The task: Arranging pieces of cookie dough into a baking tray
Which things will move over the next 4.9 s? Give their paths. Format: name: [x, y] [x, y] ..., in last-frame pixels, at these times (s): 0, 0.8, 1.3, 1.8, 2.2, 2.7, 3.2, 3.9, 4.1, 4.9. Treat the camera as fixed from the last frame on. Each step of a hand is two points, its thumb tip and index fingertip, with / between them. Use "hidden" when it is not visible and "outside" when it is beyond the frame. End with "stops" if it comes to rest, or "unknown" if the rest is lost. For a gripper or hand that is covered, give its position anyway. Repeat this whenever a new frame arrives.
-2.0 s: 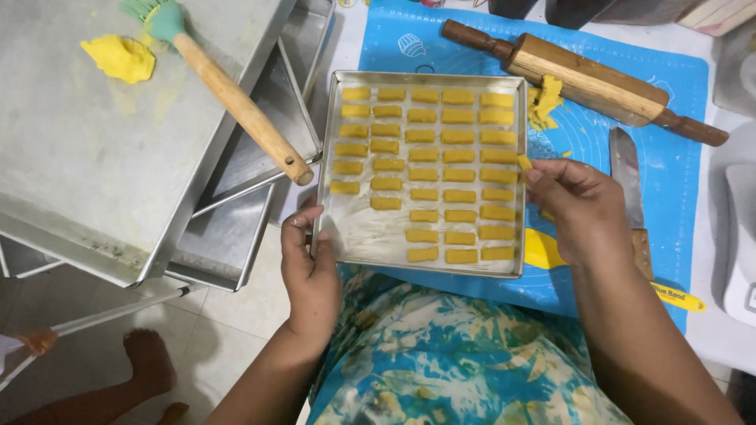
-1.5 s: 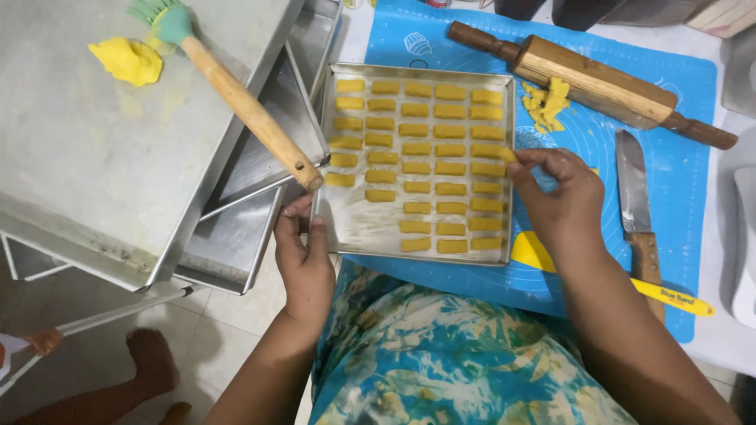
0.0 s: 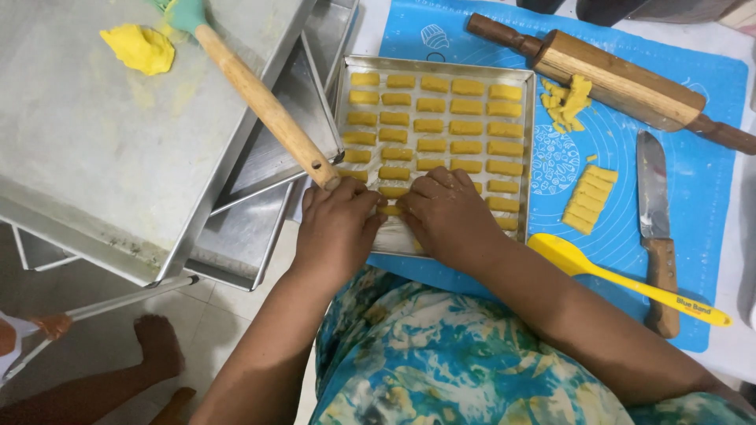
yellow spatula: [624, 282] [616, 278] [724, 233] [727, 230] [732, 265] [673, 320] [611, 315] [603, 277] [601, 259] [620, 280]
left hand: [380, 217]/[379, 203] [482, 233]/[482, 213] [548, 287]/[551, 259] [550, 204]/[612, 184] [568, 177]/[624, 131] [534, 199]/[549, 181] [555, 277]/[524, 261] [560, 277]/[528, 260] [558, 277]/[527, 260] [550, 264]/[536, 254]
right hand: [404, 210]/[408, 208] [606, 296]/[604, 266] [707, 240]/[703, 216] [704, 234]/[705, 210] [702, 264]/[710, 242] [659, 334]/[638, 287] [615, 370]/[592, 292] [588, 302]/[587, 262] [586, 283]/[590, 246] [594, 286]/[593, 248]

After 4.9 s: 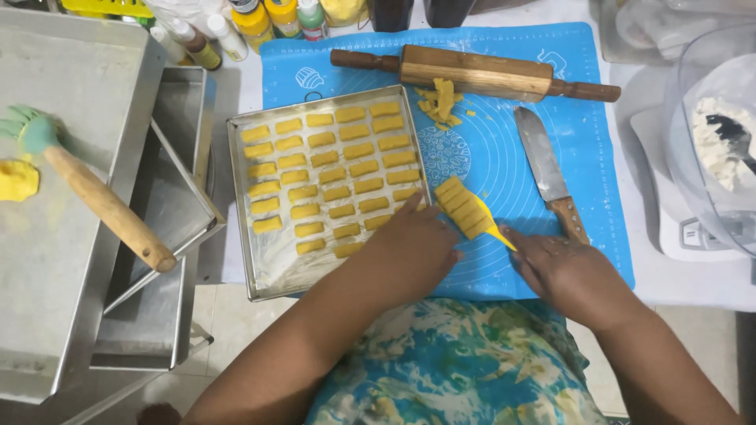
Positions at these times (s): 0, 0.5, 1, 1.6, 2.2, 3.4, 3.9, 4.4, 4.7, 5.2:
yellow spatula: [522, 254] [547, 231] stops
yellow cookie dough piece: hidden hidden hidden [452, 189] [461, 198] [474, 240] [473, 235] [465, 241] [459, 243] [419, 248]
left hand: [460, 257]/[452, 249] [418, 216]/[426, 201] [419, 216]/[426, 204] [413, 214]/[421, 200] [449, 208]/[436, 167] [473, 258]/[462, 182] [471, 248]/[457, 181] [455, 252]/[446, 184] [449, 257]/[440, 189] [390, 217]/[406, 191]
right hand: [515, 262]/[503, 227] [472, 199]/[478, 175] [452, 204]/[460, 181] [449, 198]/[447, 176] [454, 213]/[461, 184] [460, 249]/[456, 233] [471, 244]/[471, 219] [461, 249]/[460, 228] [459, 255]/[462, 229] [429, 250]/[419, 232]

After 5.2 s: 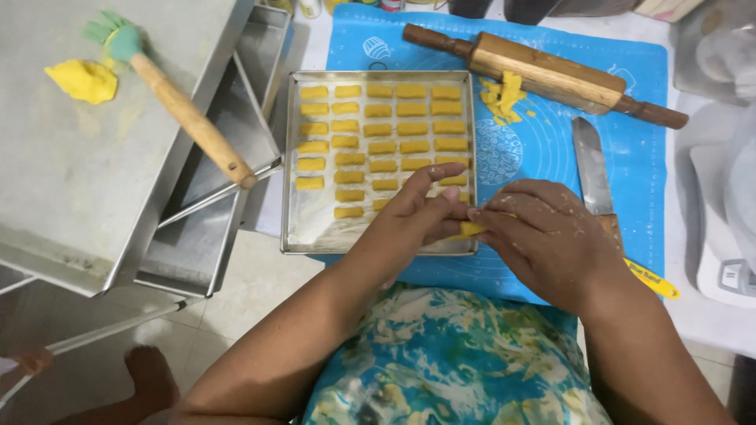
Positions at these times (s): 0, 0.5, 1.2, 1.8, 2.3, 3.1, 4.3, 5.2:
yellow cookie dough piece: [471, 228] [403, 197] [348, 229] stops
yellow cookie dough piece: hidden [538, 225] [538, 225] [538, 225] [538, 225] [538, 234] [509, 220] [390, 199]
left hand: [452, 190]/[467, 170] [307, 217]/[321, 194] [295, 223]/[296, 205] [312, 218]/[314, 203] [383, 207]/[392, 187] [499, 232]/[504, 197] [491, 217]/[495, 184] [377, 196]/[380, 161]
right hand: [479, 233]/[474, 211] [398, 211]/[398, 189] [348, 233]/[350, 224] [449, 199]/[440, 191] [519, 249]/[548, 214] [529, 254]/[540, 216] [502, 227]/[508, 208] [406, 204]/[399, 186]

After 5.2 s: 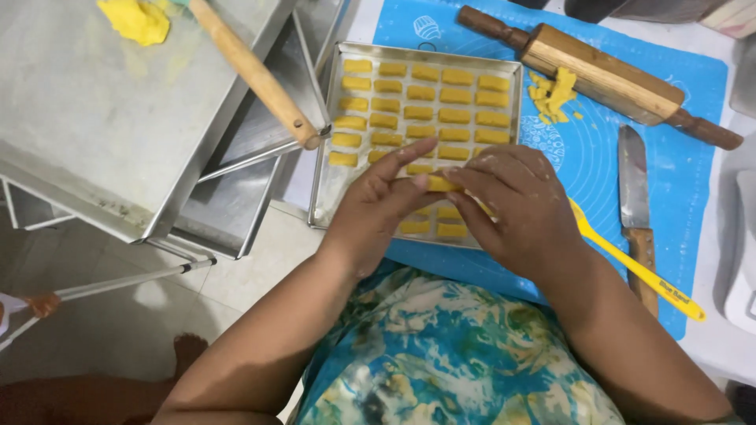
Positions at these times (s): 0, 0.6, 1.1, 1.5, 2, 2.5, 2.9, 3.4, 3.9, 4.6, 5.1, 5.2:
yellow cookie dough piece: [441, 183] [376, 224] stops
left hand: [425, 179]/[430, 144] [347, 193]/[347, 172] [349, 199]/[355, 180] [361, 197]/[364, 174] [368, 194]/[371, 174] [365, 184]/[373, 162] [362, 188]/[370, 162] [368, 194]/[377, 173] [371, 215]/[376, 197] [366, 225]/[373, 196] [360, 211]/[367, 190] [359, 211]/[367, 191]
right hand: [453, 191]/[450, 171] [382, 227]/[379, 215] [408, 200]/[400, 195] [401, 192]/[400, 187] [394, 197]/[395, 194] [396, 184]/[398, 181] [396, 191]/[398, 184] [390, 199]/[396, 196] [385, 215]/[394, 211] [378, 227]/[391, 225] [366, 227]/[378, 220] [368, 229]/[378, 222]

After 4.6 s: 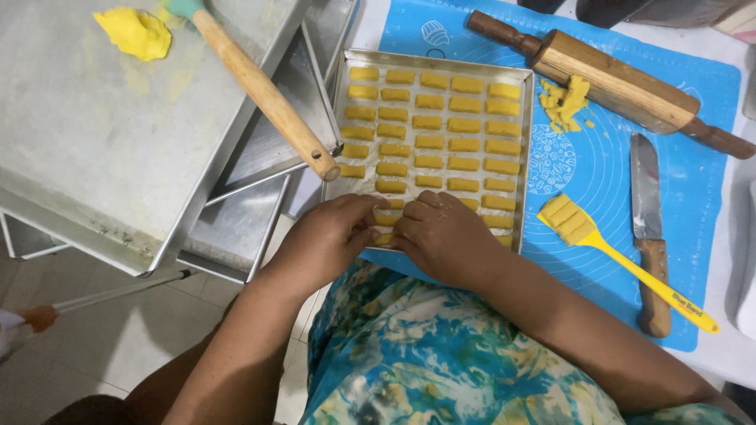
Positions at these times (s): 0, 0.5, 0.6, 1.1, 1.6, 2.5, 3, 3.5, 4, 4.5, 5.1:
yellow cookie dough piece: [580, 233] [580, 233] [580, 233] [580, 233] [580, 233] [586, 230] [602, 236] [612, 224] [610, 227] [589, 215] [513, 184]
left hand: [377, 235]/[384, 206] [371, 221]/[377, 199] [370, 222]/[377, 200] [382, 226]/[388, 206] [481, 237]/[495, 221] [566, 224]/[589, 210] [570, 227]/[585, 206] [597, 216]/[589, 182] [597, 225]/[583, 180] [581, 213]/[565, 168] [482, 200]/[474, 162]
right hand: [388, 237]/[402, 234] [377, 236]/[388, 229] [379, 239]/[388, 231] [403, 237]/[408, 236] [603, 272]/[611, 237] [561, 243]/[591, 214] [586, 250]/[607, 222] [580, 245]/[622, 199] [569, 229]/[605, 191] [561, 220]/[601, 174] [510, 195]/[517, 175]

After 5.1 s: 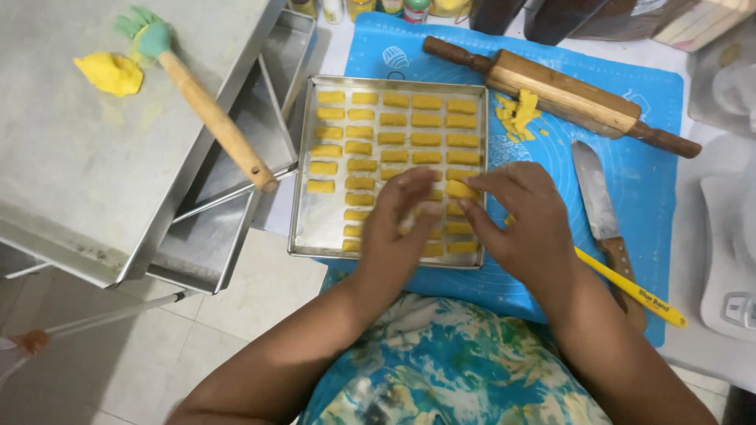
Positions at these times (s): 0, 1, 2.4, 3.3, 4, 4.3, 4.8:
yellow cookie dough piece: [462, 189] [319, 207] [323, 201] [323, 201] [323, 201] [323, 201] hidden
yellow cookie dough piece: [538, 226] [538, 226] [548, 223] [567, 193] [542, 186] [513, 179] [397, 171]
left hand: [436, 205]/[426, 170] [300, 225]/[298, 205] [517, 198]/[538, 175] [569, 192]/[557, 156] [537, 181]/[528, 144] [512, 180]/[503, 141] [341, 172]/[358, 146]
right hand: [465, 200]/[468, 180] [328, 214]/[331, 203] [543, 235]/[555, 209] [549, 201]/[570, 168] [525, 193]/[547, 151] [514, 186]/[522, 164] [402, 181]/[404, 164]

